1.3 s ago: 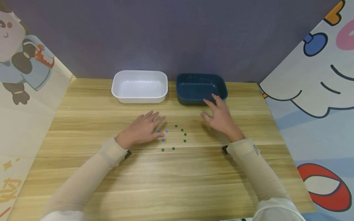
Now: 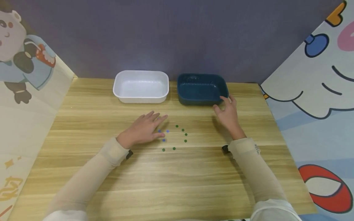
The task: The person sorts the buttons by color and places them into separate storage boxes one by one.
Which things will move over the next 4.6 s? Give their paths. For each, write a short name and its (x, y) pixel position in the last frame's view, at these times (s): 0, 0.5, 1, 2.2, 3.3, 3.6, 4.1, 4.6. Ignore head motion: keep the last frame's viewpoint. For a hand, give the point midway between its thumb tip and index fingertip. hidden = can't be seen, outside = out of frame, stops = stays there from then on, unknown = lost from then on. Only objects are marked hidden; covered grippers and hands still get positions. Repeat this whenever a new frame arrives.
left hand: (167, 126) (168, 127) (171, 127) (179, 127) stops
right hand: (220, 100) (225, 96) (227, 94) (226, 96) (225, 97) (225, 98) (226, 100) (226, 101)

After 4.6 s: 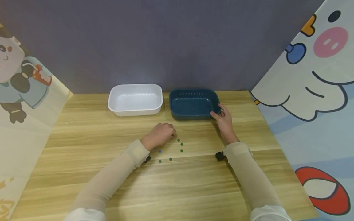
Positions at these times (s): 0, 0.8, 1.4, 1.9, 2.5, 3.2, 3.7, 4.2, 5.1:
small green button: (173, 136) (180, 117) (183, 112) (183, 111) hidden hidden hidden hidden hidden
left hand: (175, 138) (182, 118) (185, 113) (186, 111) (185, 110) (182, 112) (182, 119) (182, 129) (181, 139)

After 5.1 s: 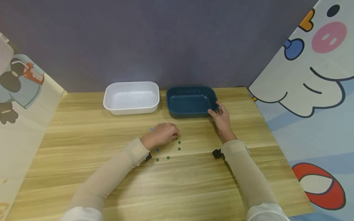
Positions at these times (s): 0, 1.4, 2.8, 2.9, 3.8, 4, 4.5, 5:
small green button: (176, 138) (178, 137) (180, 127) (181, 126) (181, 117) (180, 114) (181, 110) hidden
left hand: (178, 137) (177, 139) (182, 128) (182, 127) (183, 118) (183, 115) (183, 110) (180, 110)

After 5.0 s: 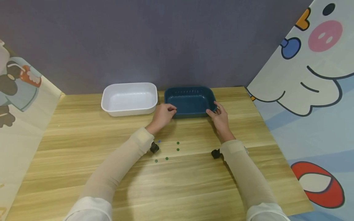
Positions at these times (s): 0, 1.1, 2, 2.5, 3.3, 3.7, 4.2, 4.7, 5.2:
left hand: (178, 110) (180, 117) (182, 131) (180, 138) (179, 143) stops

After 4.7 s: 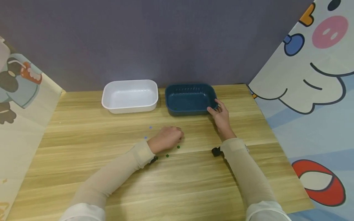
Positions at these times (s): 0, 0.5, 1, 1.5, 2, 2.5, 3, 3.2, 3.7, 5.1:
small green button: hidden hidden hidden hidden (181, 136) (182, 128) (183, 125) (183, 124) (182, 119) (182, 113)
left hand: (179, 141) (179, 140) (181, 140) (182, 141) (184, 139) (185, 130) (185, 127) (185, 126) (184, 119) (184, 114)

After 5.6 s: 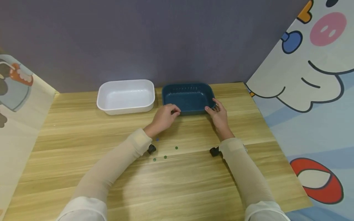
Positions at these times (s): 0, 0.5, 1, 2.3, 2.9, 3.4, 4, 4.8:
left hand: (181, 113) (180, 111) (178, 108) (178, 113) (178, 119) (178, 123) (179, 128) (179, 137)

